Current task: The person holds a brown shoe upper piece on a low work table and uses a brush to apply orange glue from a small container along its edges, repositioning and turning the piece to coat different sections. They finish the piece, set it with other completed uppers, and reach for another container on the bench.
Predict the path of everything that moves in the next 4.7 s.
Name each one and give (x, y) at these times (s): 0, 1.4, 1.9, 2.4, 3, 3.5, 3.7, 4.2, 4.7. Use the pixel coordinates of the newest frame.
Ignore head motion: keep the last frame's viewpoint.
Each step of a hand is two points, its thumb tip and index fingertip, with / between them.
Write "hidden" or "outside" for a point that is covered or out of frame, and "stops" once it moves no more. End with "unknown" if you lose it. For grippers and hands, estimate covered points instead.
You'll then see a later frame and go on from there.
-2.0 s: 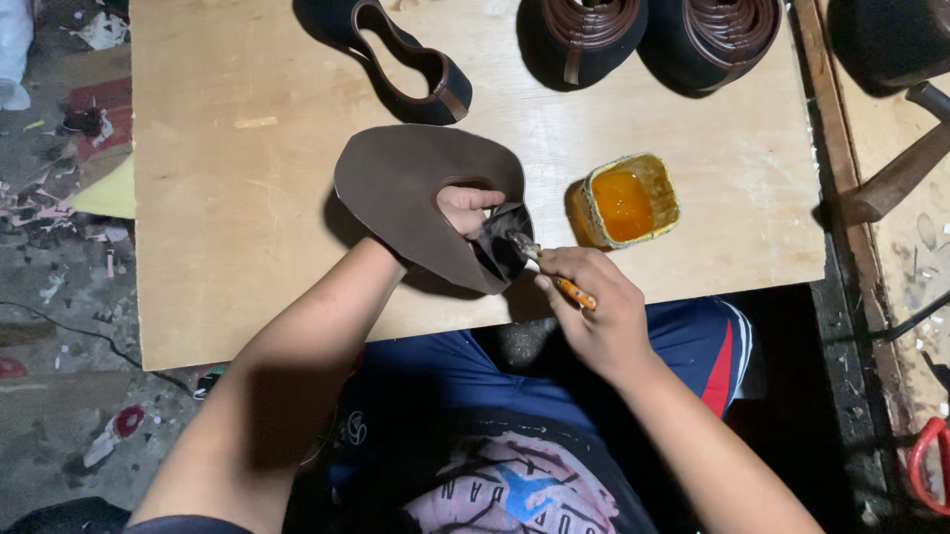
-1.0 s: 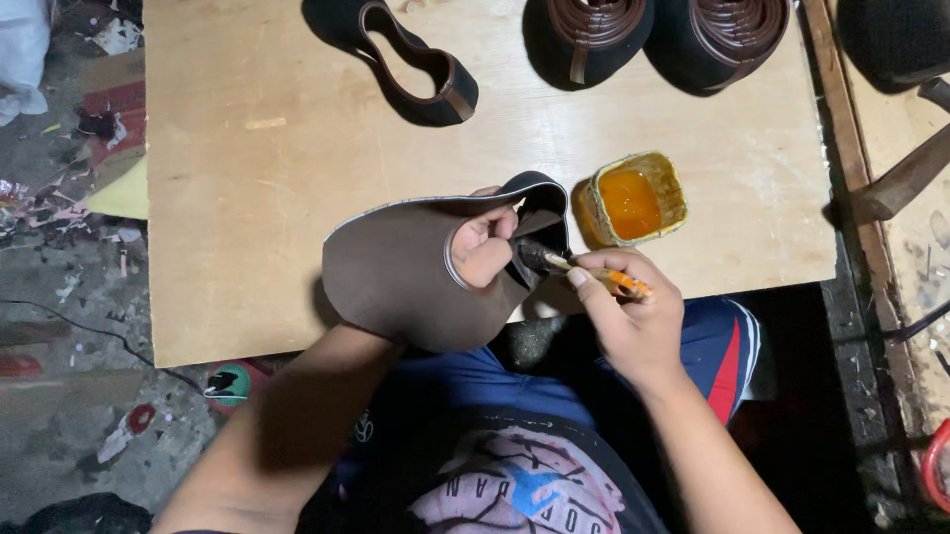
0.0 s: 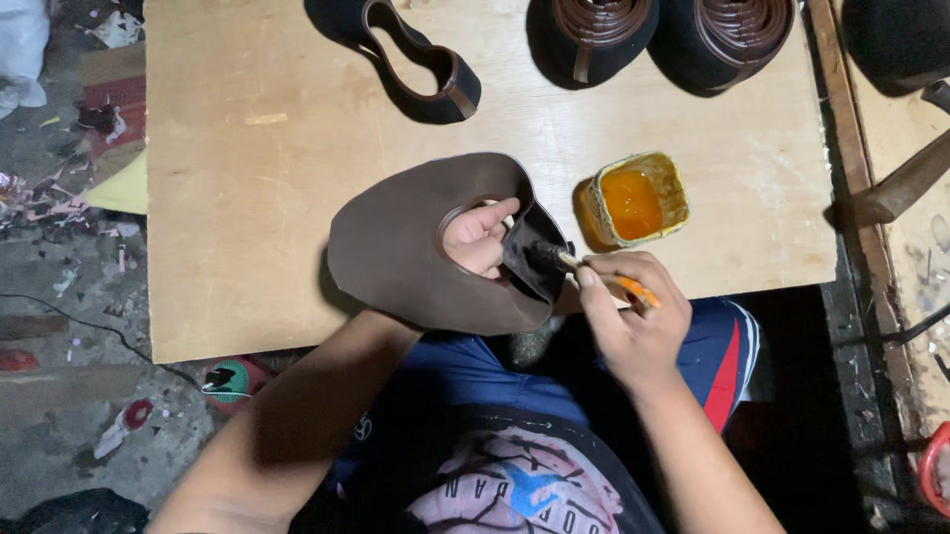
brown-lined black shoe upper: (445, 243) outside outside outside outside outside outside outside hidden
brown-lined black shoe upper: (399, 49) (399, 49) (399, 49) (399, 49) (399, 49) (399, 49) (399, 49) (446, 76) (527, 195)
orange-handled glue brush: (594, 274) outside outside outside outside outside outside (653, 311) (545, 310)
left hand: (512, 243)/(529, 208) (432, 191)/(443, 175) (428, 206)/(434, 194) (430, 213)/(435, 193) (432, 213)/(439, 199) (432, 205)/(437, 191) (441, 188)/(443, 174) (474, 133)/(465, 97) (446, 280)/(438, 252)
right hand: (588, 273)/(600, 266) outside outside outside outside outside outside (725, 256)/(684, 257) (523, 305)/(524, 286)

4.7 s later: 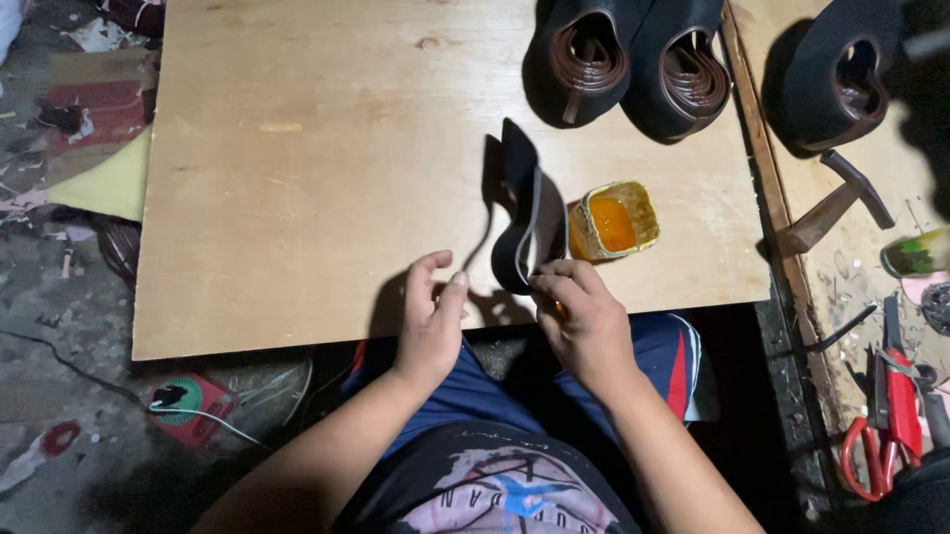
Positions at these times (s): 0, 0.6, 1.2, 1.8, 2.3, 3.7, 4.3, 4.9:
brown-lined black shoe upper: (530, 211) (473, 221) (447, 272) (439, 256) stops
orange-handled glue brush: (555, 303) (557, 291) (585, 250) (670, 217) (686, 234) (581, 225) (558, 278) (515, 269)
left hand: (460, 278)/(451, 255) (528, 299)/(519, 290) (507, 255)/(508, 263) (481, 232)/(462, 197) (481, 235)/(464, 202) (484, 246)/(489, 213) (486, 244)/(485, 216) (488, 245)/(483, 208)
right hand: (535, 298)/(537, 281) (545, 287)/(552, 278) (571, 246)/(580, 244) (663, 212)/(668, 211) (676, 239)/(688, 229) (605, 222)/(598, 215) (562, 294)/(555, 259) (525, 298)/(513, 254)

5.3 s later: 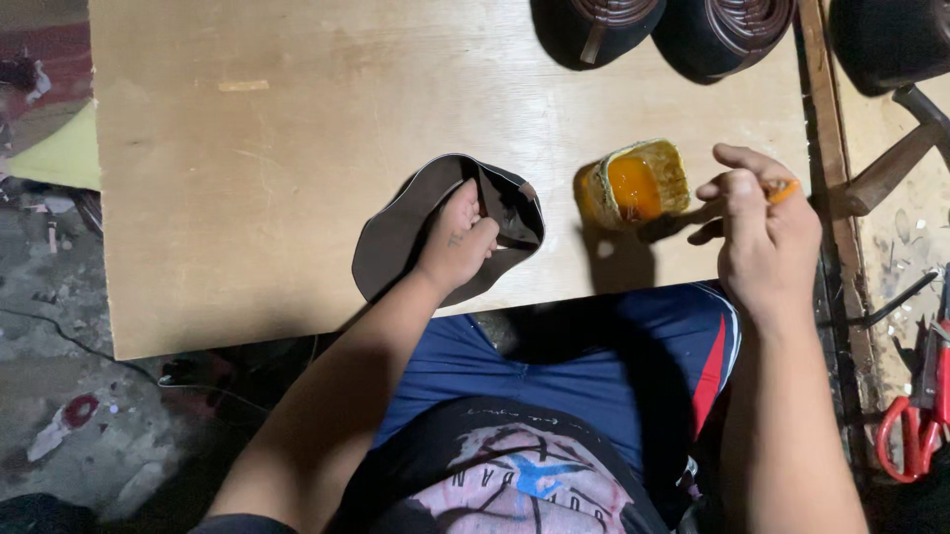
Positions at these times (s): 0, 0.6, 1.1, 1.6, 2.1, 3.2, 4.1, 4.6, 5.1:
brown-lined black shoe upper: (447, 230) (446, 229) (445, 230) (442, 229) (442, 229) (442, 229) (435, 226) (431, 220) (448, 206)
orange-handled glue brush: (718, 209) (670, 231) (555, 210) (540, 193) (536, 198) (556, 222) (555, 232) (547, 239) (551, 211)
left hand: (494, 223)/(502, 204) (493, 220)/(499, 203) (493, 223)/(505, 194) (503, 224)/(508, 193) (496, 224)/(501, 193) (495, 222)/(499, 187) (485, 229)/(471, 186) (476, 220)/(476, 176) (499, 231)/(510, 186)
right hand: (724, 183)/(712, 167) (670, 234)/(671, 208) (548, 220)/(547, 200) (538, 191)/(541, 177) (534, 214)/(532, 194) (561, 234)/(559, 228) (546, 235)/(547, 227) (546, 241)/(547, 237) (530, 226)/(549, 189)

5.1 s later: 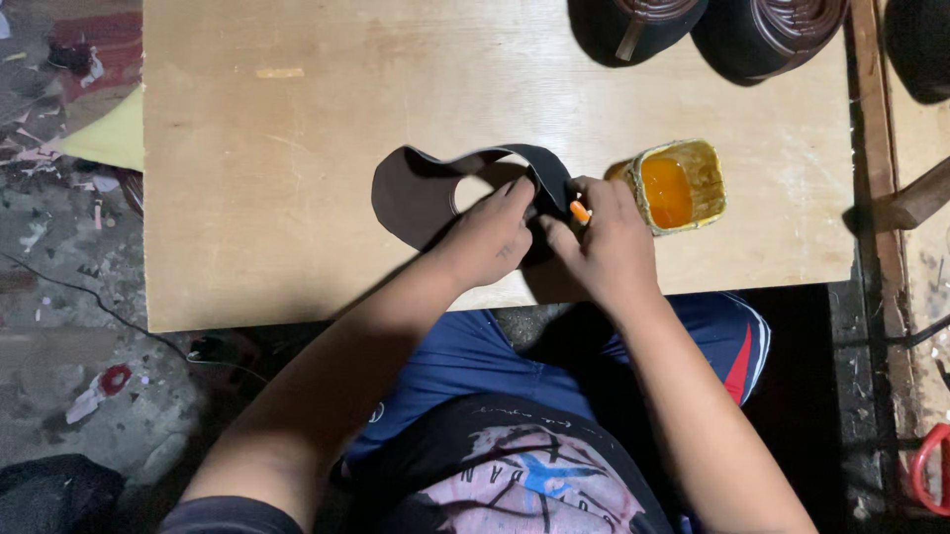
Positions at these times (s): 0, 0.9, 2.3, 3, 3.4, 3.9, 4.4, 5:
brown-lined black shoe upper: (472, 200) (461, 192) (469, 196) (553, 160) (521, 162) (536, 134) (497, 132) (526, 136)
orange-handled glue brush: (576, 209) (564, 253) (612, 213) (542, 231) (573, 232) (770, 208) (792, 182) (557, 248)
left hand: (522, 228)/(535, 183) (502, 208)/(521, 162) (506, 263)/(501, 269) (523, 274)/(496, 218) (551, 270)/(533, 229) (511, 216)/(494, 198) (508, 200)/(501, 195) (510, 208)/(508, 202)
right hand: (554, 224)/(575, 187) (562, 265)/(548, 237) (584, 216)/(599, 203) (548, 251)/(549, 225) (559, 248)/(564, 218) (806, 173)/(775, 184) (757, 194)/(778, 189) (548, 259)/(550, 243)

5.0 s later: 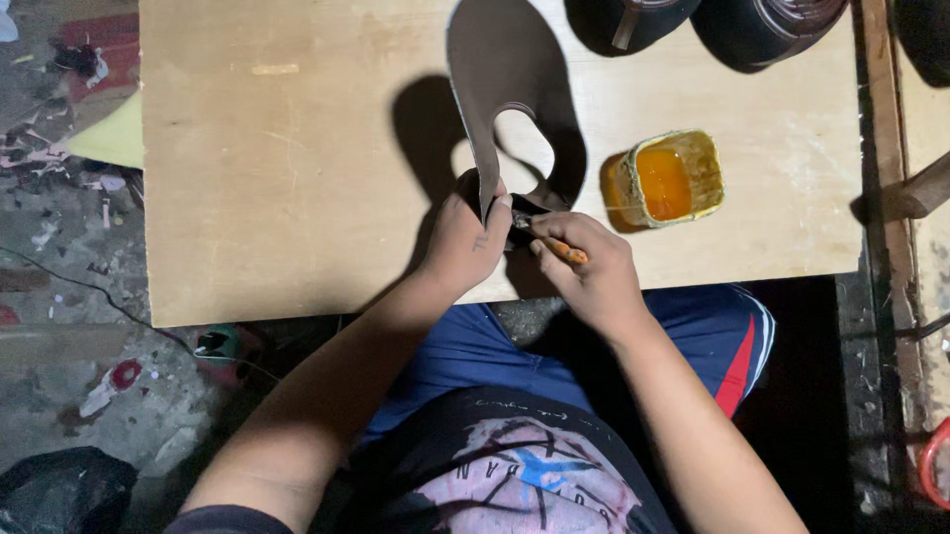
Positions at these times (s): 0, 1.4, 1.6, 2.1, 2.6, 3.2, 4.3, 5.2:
brown-lined black shoe upper: (517, 126) (548, 113) (561, 114) (502, 94) (555, 119) (574, 111) (422, 130) (440, 120)
orange-handled glue brush: (548, 240) (779, 173) (700, 236) outside (558, 245) (563, 253) (522, 234) (558, 243)
left hand: (501, 200)/(500, 194) (499, 178)/(485, 148) (510, 172)/(498, 147) (484, 155)/(466, 133) (504, 185)/(491, 161) (516, 186)/(500, 165) (464, 190)/(471, 185) (473, 192)/(476, 188)
right hand: (540, 251)/(541, 235) (744, 184)/(756, 177) (694, 239)/(704, 224) (927, 186)/(904, 198) (547, 253)/(549, 239) (561, 256)/(565, 247) (517, 246)/(514, 236) (554, 257)/(552, 250)

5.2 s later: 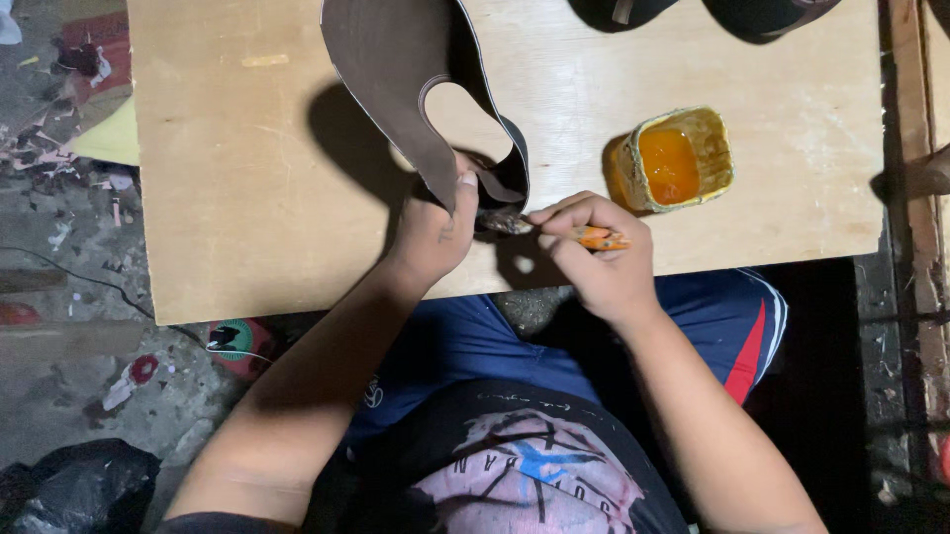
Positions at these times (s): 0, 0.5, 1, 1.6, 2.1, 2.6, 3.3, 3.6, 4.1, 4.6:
brown-lined black shoe upper: (430, 107) (531, 102) (491, 111) (443, 130) (487, 162) (631, 136) outside outside outside outside
orange-handled glue brush: (557, 231) (542, 242) (580, 241) (766, 190) (746, 181) stops
left hand: (467, 181)/(471, 177) (490, 165)/(466, 151) (469, 165)/(451, 179) (460, 188)/(455, 203) (510, 216)/(503, 218) (487, 192)/(506, 174) (436, 131)/(444, 133) (446, 147)/(450, 150) (449, 164)/(443, 148) (441, 163)/(440, 151)
right hand: (553, 246)/(551, 239) (536, 249)/(535, 243) (570, 251)/(578, 247) (820, 201)/(794, 205) (670, 245)/(638, 233) (706, 192)/(683, 165) outside outside outside outside

